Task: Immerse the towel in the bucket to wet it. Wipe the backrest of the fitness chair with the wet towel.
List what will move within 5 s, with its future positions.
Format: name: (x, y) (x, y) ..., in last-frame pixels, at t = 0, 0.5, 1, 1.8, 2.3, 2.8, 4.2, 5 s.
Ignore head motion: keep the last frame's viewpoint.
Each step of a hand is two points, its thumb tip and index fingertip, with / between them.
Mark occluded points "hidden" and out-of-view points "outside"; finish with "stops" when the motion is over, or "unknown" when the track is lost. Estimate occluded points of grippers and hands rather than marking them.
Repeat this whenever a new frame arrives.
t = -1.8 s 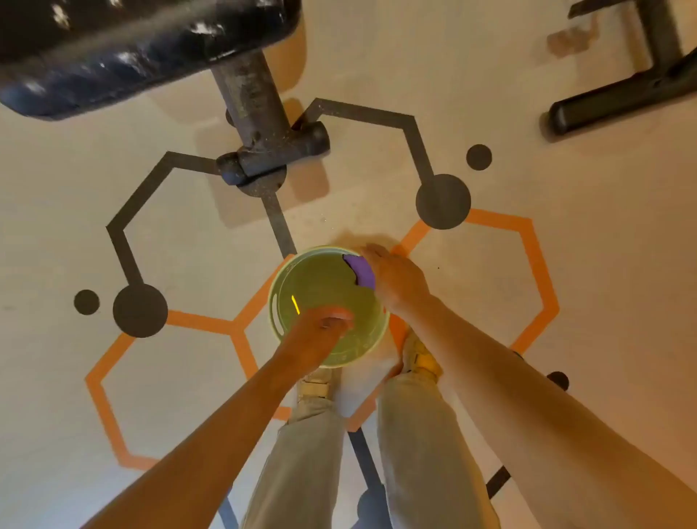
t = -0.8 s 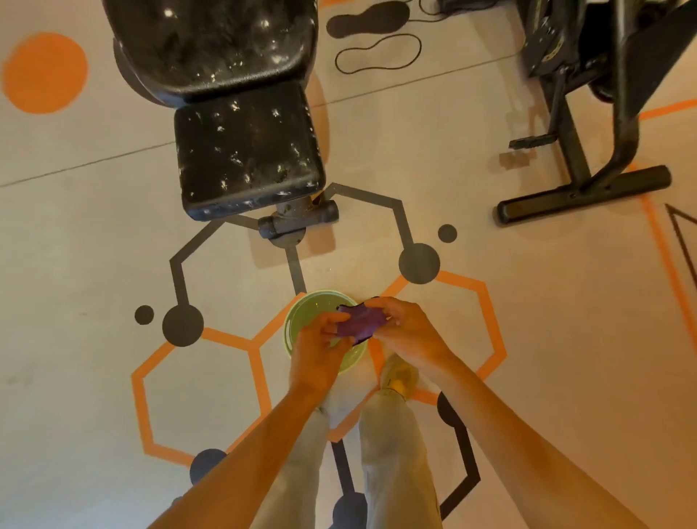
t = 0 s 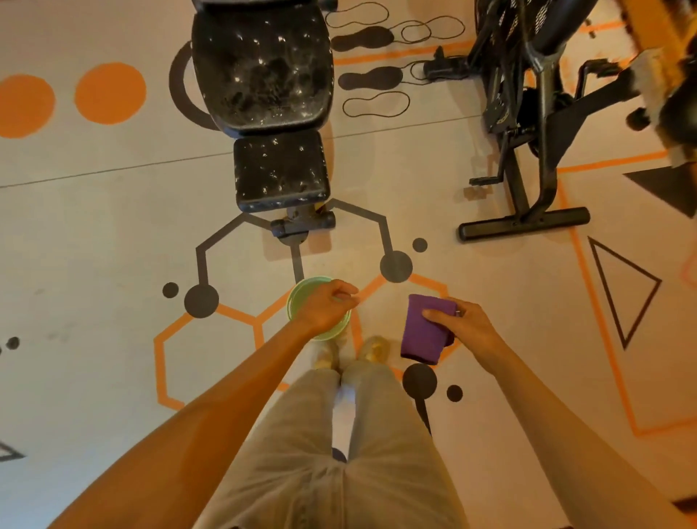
purple towel: (427, 328) (524, 368) (516, 188) (479, 42) outside outside outside outside
left hand: (352, 296)/(356, 289) (339, 281)/(341, 283) (340, 274)/(340, 278) outside/(328, 8) outside outside outside outside
right hand: (423, 313)/(427, 309) (515, 361)/(527, 359) (514, 183)/(516, 175) (475, 36)/(478, 40) outside outside outside outside

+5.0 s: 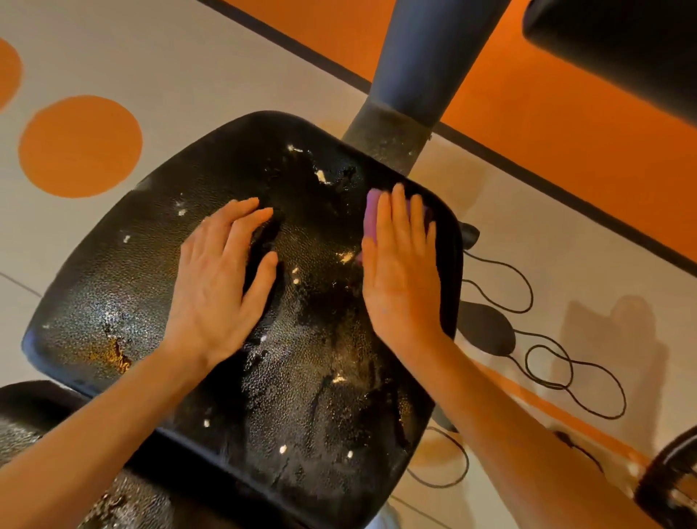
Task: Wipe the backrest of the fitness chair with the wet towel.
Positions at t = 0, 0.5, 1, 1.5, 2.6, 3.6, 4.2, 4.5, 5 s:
purple towel: (383, 222) (414, 230) (353, 167) (309, 127) (326, 141) (317, 253) (322, 175) (322, 164) (314, 202)
left hand: (271, 253)/(266, 213) (264, 243)/(252, 206) (266, 244)/(254, 205) (265, 246)/(253, 209) (262, 245)/(253, 206) (258, 240)/(251, 203) (256, 239)/(251, 203) (256, 240)/(251, 204) (184, 287)/(165, 242)
right hand: (371, 237)/(387, 196) (409, 241)/(424, 204) (348, 172)/(362, 140) (303, 119)/(309, 111) (325, 136)/(314, 112) (312, 275)/(310, 227) (311, 190)/(324, 152) (311, 173)/(326, 136) (306, 219)/(311, 175)

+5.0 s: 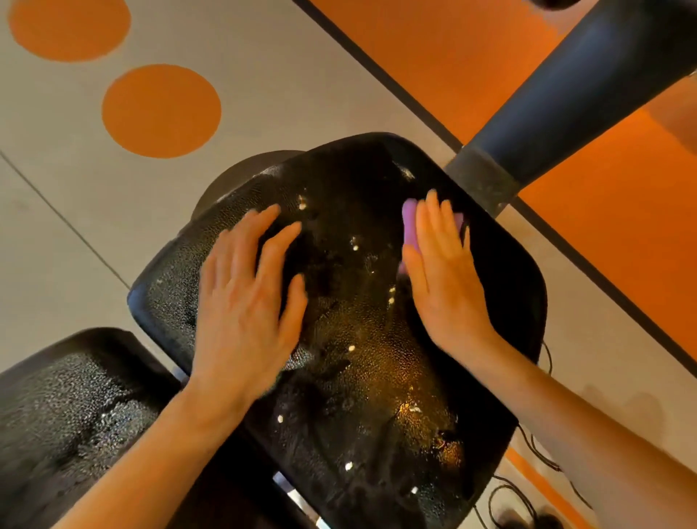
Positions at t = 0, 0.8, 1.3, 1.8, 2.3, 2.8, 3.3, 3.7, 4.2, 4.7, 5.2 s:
purple towel: (423, 230) (380, 176) (383, 146) (264, 185) (279, 182) (309, 197) (328, 280) (331, 238) (373, 313) (406, 242) (449, 243)
left hand: (296, 279)/(287, 231) (258, 307)/(233, 258) (258, 305)/(234, 258) (258, 304)/(233, 257) (259, 306)/(234, 257) (260, 307)/(235, 257) (258, 306)/(235, 258) (258, 307)/(236, 258) (257, 308)/(234, 259) (289, 363)/(266, 304) (298, 394)/(274, 336)
right hand: (412, 244)/(424, 204) (377, 182)/(380, 143) (370, 147)/(384, 115) (256, 197)/(254, 152) (276, 191)/(266, 144) (306, 209)/(302, 165) (326, 303)/(316, 250) (328, 257)/(328, 207) (365, 336)/(363, 281) (406, 250)/(416, 208) (441, 242)/(469, 210)

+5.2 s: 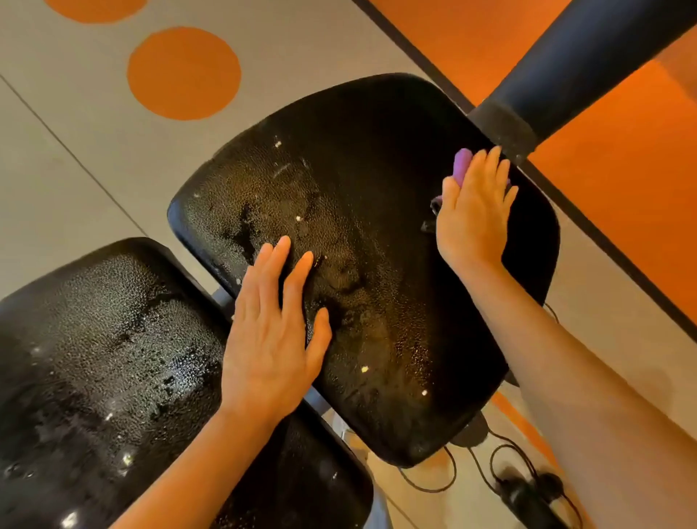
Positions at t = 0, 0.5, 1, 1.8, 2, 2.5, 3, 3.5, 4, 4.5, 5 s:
purple towel: (466, 180) (436, 265) (425, 354) (390, 393) (433, 277) (352, 322) (368, 391) (349, 378) (285, 322) (233, 268) (283, 295)
left hand: (320, 307)/(299, 255) (319, 307)/(298, 256) (319, 306)/(298, 255) (320, 306)/(299, 254) (320, 305)/(301, 254) (225, 330)/(193, 281) (224, 328)/(195, 287) (222, 329)/(195, 289) (201, 325)/(154, 272) stops
right hand: (458, 177)/(487, 148) (418, 281)/(447, 240) (410, 374)/(429, 326) (380, 414)/(397, 354) (423, 286)/(447, 248) (348, 362)/(328, 308) (385, 429)/(339, 381) (365, 421)/(319, 369) (287, 352)/(248, 310) (238, 304)/(205, 256) (285, 332)/(268, 277)

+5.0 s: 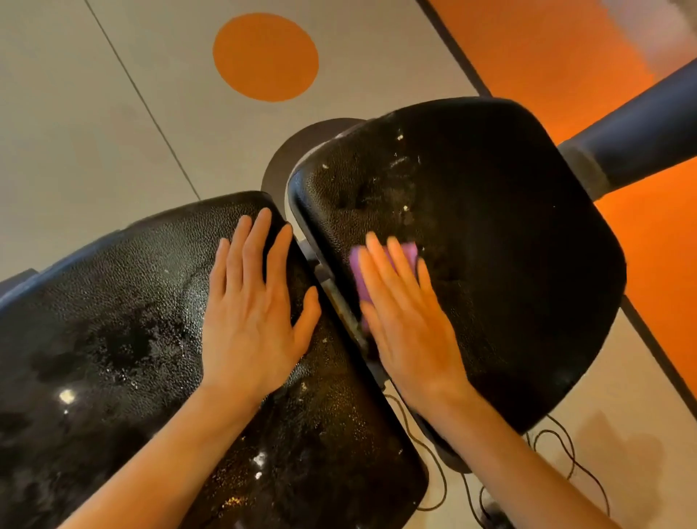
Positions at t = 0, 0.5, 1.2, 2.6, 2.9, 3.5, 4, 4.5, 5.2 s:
purple towel: (381, 275) (406, 294) (360, 222) (362, 240) (360, 263) (308, 188) (397, 347) (426, 378) (461, 424)
right hand: (374, 309)/(372, 255) (390, 318)/(400, 266) (346, 244)/(360, 192) (361, 271)/(340, 222) (366, 296)/(339, 248) (300, 225)/(278, 189) (406, 388)/(365, 347) (425, 414)/(385, 370) (452, 454)/(430, 414)

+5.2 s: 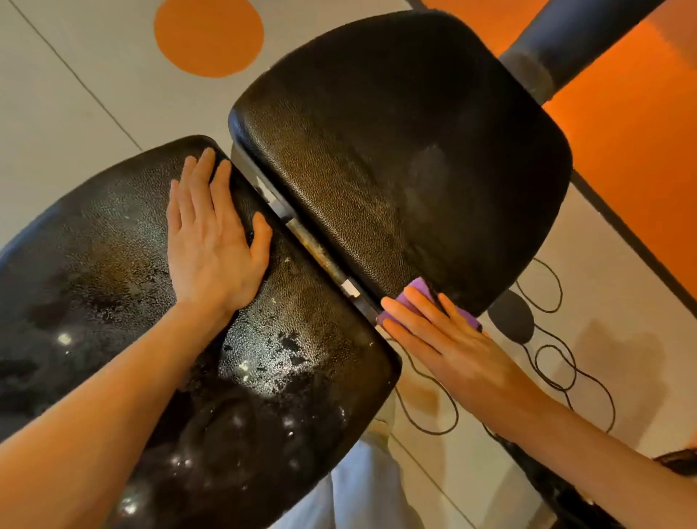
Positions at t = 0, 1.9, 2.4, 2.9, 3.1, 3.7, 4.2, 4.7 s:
purple towel: (423, 312) hidden hidden (525, 281) (525, 287) (518, 259) (557, 253) (555, 229)

